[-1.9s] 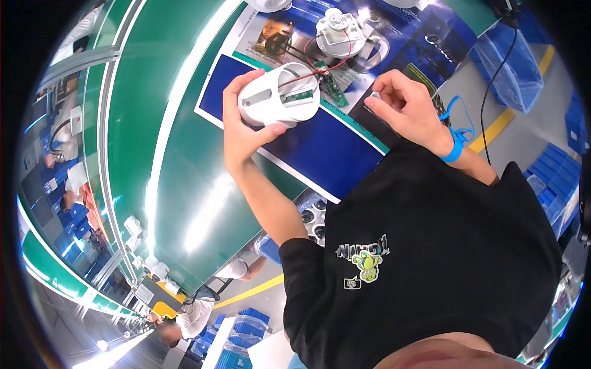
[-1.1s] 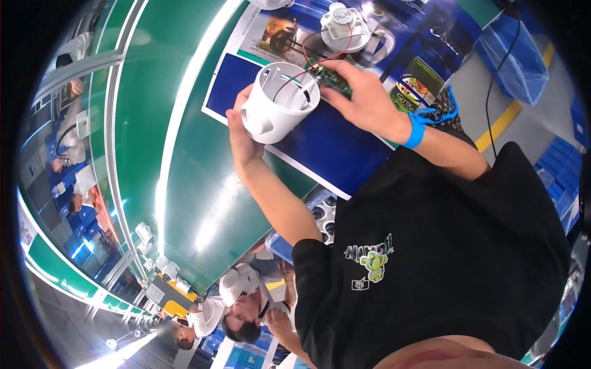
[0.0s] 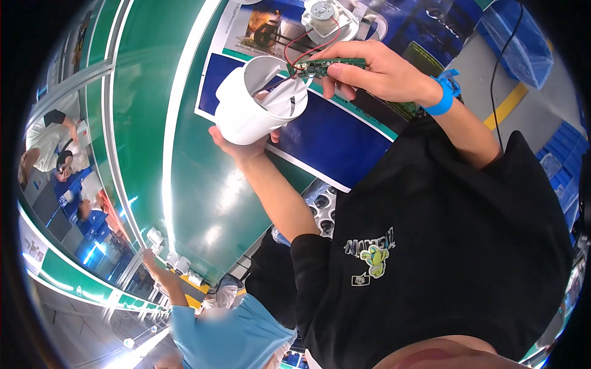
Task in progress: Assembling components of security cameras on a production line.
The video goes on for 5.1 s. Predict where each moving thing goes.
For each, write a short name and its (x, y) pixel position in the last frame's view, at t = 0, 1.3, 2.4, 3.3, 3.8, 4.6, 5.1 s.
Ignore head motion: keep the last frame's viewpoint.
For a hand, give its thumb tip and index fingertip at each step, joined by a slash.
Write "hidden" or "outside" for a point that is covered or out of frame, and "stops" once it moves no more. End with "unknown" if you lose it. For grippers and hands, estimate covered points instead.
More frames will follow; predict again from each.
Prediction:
white cylindrical housing: (260, 100) (266, 104) (276, 107) (283, 107) (268, 124) (249, 116) (255, 111)
white motor assembly: (328, 20) (328, 20) (328, 20) (328, 20) (291, 78) (217, 163) (220, 175)
green circuit board: (328, 66) (323, 73) (303, 88) hidden hidden (260, 104) hidden
left hand: (202, 133)/(238, 82) (204, 123)/(234, 90) (206, 124)/(243, 91) (225, 125)/(255, 90) (212, 146)/(239, 97) (201, 142)/(223, 93) (193, 147)/(233, 80)
right hand: (332, 69)/(309, 67) (326, 73)/(314, 74) (306, 87)/(306, 94) (323, 94)/(329, 97) (294, 24)/(305, 57) (344, 123)/(276, 23) (343, 112)/(277, 76)

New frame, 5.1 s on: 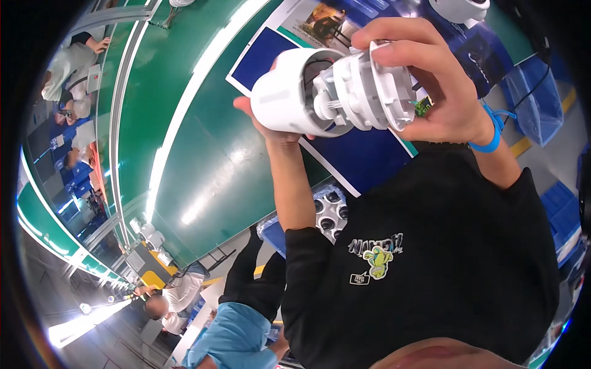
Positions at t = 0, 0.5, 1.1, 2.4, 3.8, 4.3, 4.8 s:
white cylindrical housing: (294, 92) (307, 82) (302, 74) (309, 80) (323, 74) (341, 85) (345, 92)
white motor assembly: (365, 90) (372, 88) (371, 58) (383, 67) (371, 49) (364, 72) (359, 67)
left hand: (219, 108)/(282, 56) (233, 94)/(299, 58) (231, 90)/(289, 53) (246, 112)/(291, 59) (277, 96)/(284, 50) (364, 108)/(322, 56) (370, 123)/(330, 57)
right hand: (394, 112)/(373, 54) (389, 107)/(365, 75) (394, 102)/(383, 1) (388, 27)/(366, 47) (374, 64)/(355, 21) (369, 112)/(347, 41) (363, 101)/(344, 34)

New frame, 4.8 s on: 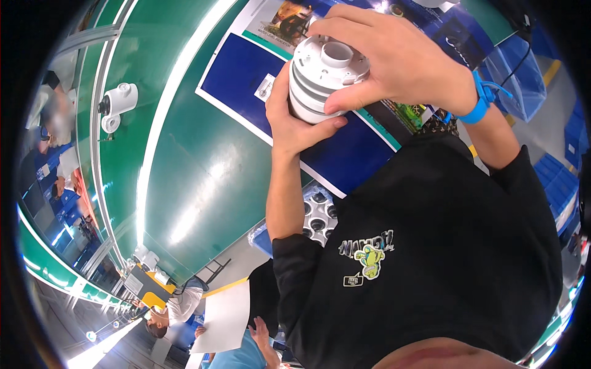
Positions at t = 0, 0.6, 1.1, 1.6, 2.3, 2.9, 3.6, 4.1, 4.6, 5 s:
white cylindrical housing: (319, 92) (316, 88) (290, 92) (283, 102) (280, 82) (273, 82) (155, 72) (150, 79) (148, 83) (145, 92)
white motor assembly: (331, 65) (322, 66) (302, 79) (299, 90) (281, 46) hidden hidden hidden hidden hidden
left hand: (348, 121)/(300, 56) (306, 110)/(291, 55) (341, 87)/(313, 36) (333, 126)/(310, 33) (308, 68)/(284, 17) (306, 45)/(257, 16) (151, 36)/(141, 50) (130, 54)/(126, 61) (160, 64)/(126, 65) (157, 77)/(125, 75)
right hand: (338, 101)/(312, 30) (334, 122)/(302, 34) (312, 107)/(293, 50) (305, 119)/(289, 47) (310, 103)/(300, 36) (333, 22)/(284, 44) (307, 64)/(292, 62) (300, 61)/(288, 61) (304, 58)/(292, 58) (305, 56)/(293, 56)

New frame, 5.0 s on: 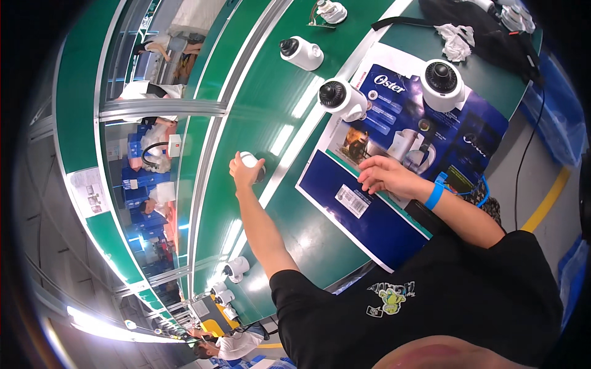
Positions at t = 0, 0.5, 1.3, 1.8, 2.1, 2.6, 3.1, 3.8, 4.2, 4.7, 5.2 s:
white cylindrical housing: (251, 166) (232, 261) stops
white cylindrical housing: (343, 100) (346, 93) (380, 75) stops
white cylindrical housing: (302, 53) (302, 53) (287, 83) (330, 199) (304, 218) (309, 213) (309, 208) (279, 235) (294, 226) (284, 246) (289, 244)
white motor assembly: (331, 11) (331, 11) (331, 11) (331, 11) (331, 11) (331, 11) (298, 72) (382, 170) (364, 200) stops
left hand: (265, 162)/(238, 153) (363, 101)/(319, 78) (287, 88)/(250, 91) (383, 188)/(359, 158) (370, 180)/(348, 155) (373, 176)/(355, 150) (373, 177)/(357, 150) (330, 215)/(324, 169) (326, 211)/(324, 171) (349, 209)/(325, 169) (348, 209)/(327, 167)
right hand: (366, 172)/(360, 169) (362, 172)/(356, 170) (359, 179)/(354, 170) (382, 205)/(379, 156) (377, 198)/(345, 151) (319, 60)/(317, 32) (308, 76)/(307, 49) (414, 160)/(403, 120) (428, 134)/(416, 117) (409, 122)/(394, 122) (397, 129)/(390, 123)

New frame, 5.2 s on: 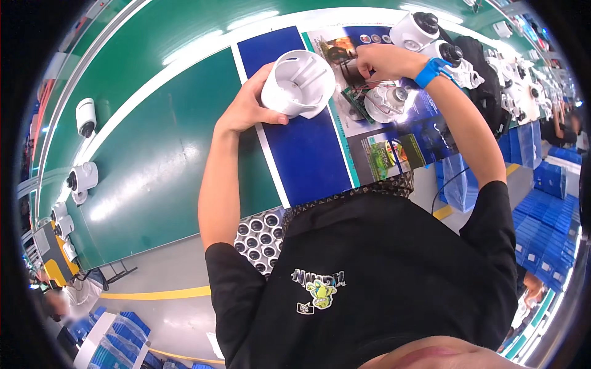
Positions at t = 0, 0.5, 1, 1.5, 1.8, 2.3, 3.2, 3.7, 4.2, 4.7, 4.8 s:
white cylindrical housing: (297, 85) (297, 87) (298, 88) (307, 88) (311, 95) (311, 93) (312, 97) (313, 96) (315, 95) (317, 98) (312, 102)
narrow green circuit board: (369, 78) (368, 75) (367, 71) (385, 80) (359, 80) (357, 76) (362, 84) (359, 82) (343, 74) hidden hidden
green circuit board: (356, 103) (356, 103) (356, 103) (352, 125) (347, 146) (342, 146) (338, 143) (342, 143) (339, 136) (339, 140) (334, 144)
left hand: (286, 125)/(289, 66) (284, 125)/(289, 67) (286, 126)/(291, 69) (299, 126)/(296, 67) (304, 131)/(296, 69) (303, 127)/(298, 71) (305, 126)/(305, 74) (306, 128)/(305, 75) (306, 127)/(304, 75) (306, 131)/(307, 78) (303, 133)/(304, 79)
right hand: (373, 83)/(371, 74) (376, 89)/(368, 81) (377, 74)/(378, 67) (393, 86)/(403, 82) (373, 87)/(380, 77) (377, 82)/(384, 74) (384, 89)/(382, 82) (383, 85)/(382, 79) (343, 77)/(345, 67) (360, 99)/(361, 86) (359, 145)/(358, 128)

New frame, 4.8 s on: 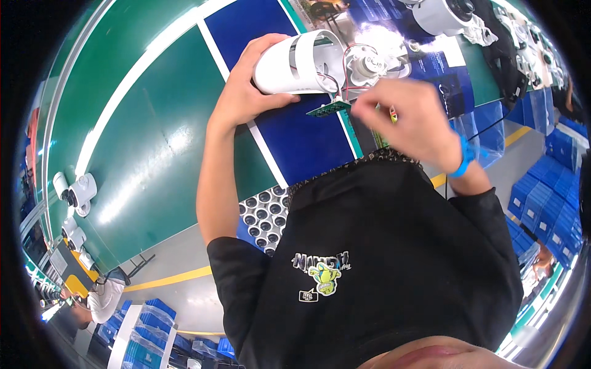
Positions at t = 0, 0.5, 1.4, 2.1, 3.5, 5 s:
white cylindrical housing: (298, 64) (299, 65) (292, 73) (309, 71) (313, 71) (310, 81)
white motor assembly: (366, 65) (366, 65) (366, 65) (366, 65) (366, 65) (381, 79)
green circuit board: (330, 109) (344, 96) (309, 103) hidden hidden hidden
left hand: (293, 99)/(285, 39) (293, 100)/(288, 38) (285, 103)/(284, 45) (295, 100)/(296, 48) (306, 96)/(288, 41) (311, 111)/(286, 49)
right hand: (357, 109)/(355, 90) (362, 117)/(360, 102) (360, 123)/(353, 108) (355, 104)/(335, 63) (348, 86)/(300, 53) (382, 103)/(373, 60)

